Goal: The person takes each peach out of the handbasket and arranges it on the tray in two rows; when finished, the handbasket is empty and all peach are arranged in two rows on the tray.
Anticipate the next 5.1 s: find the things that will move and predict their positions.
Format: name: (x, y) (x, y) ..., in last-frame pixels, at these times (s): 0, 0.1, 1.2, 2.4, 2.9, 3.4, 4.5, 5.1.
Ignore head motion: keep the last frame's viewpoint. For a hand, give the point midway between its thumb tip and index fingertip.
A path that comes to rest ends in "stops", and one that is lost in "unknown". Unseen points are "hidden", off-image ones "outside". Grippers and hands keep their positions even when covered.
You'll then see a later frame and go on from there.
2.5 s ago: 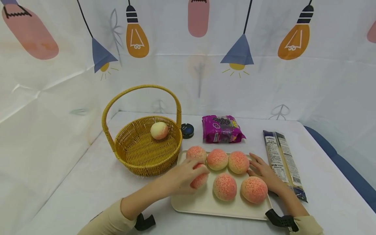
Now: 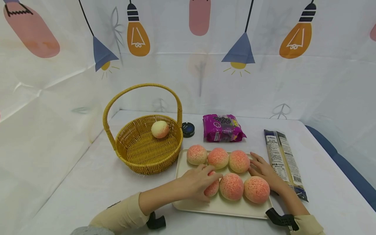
left hand: (218, 191) (218, 191) (198, 156) (165, 137) (164, 135) (163, 135) (160, 131) (163, 130)

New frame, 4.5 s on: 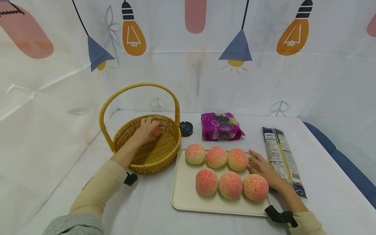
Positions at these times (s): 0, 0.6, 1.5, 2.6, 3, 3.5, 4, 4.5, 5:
pink and yellow peach: (153, 129) (155, 128) (158, 130) (164, 130) (168, 133) (176, 141) (183, 157) (185, 171) hidden
left hand: (158, 131) (160, 130) (164, 132) (170, 135) (173, 138) (183, 149) (190, 171) (190, 187) unknown

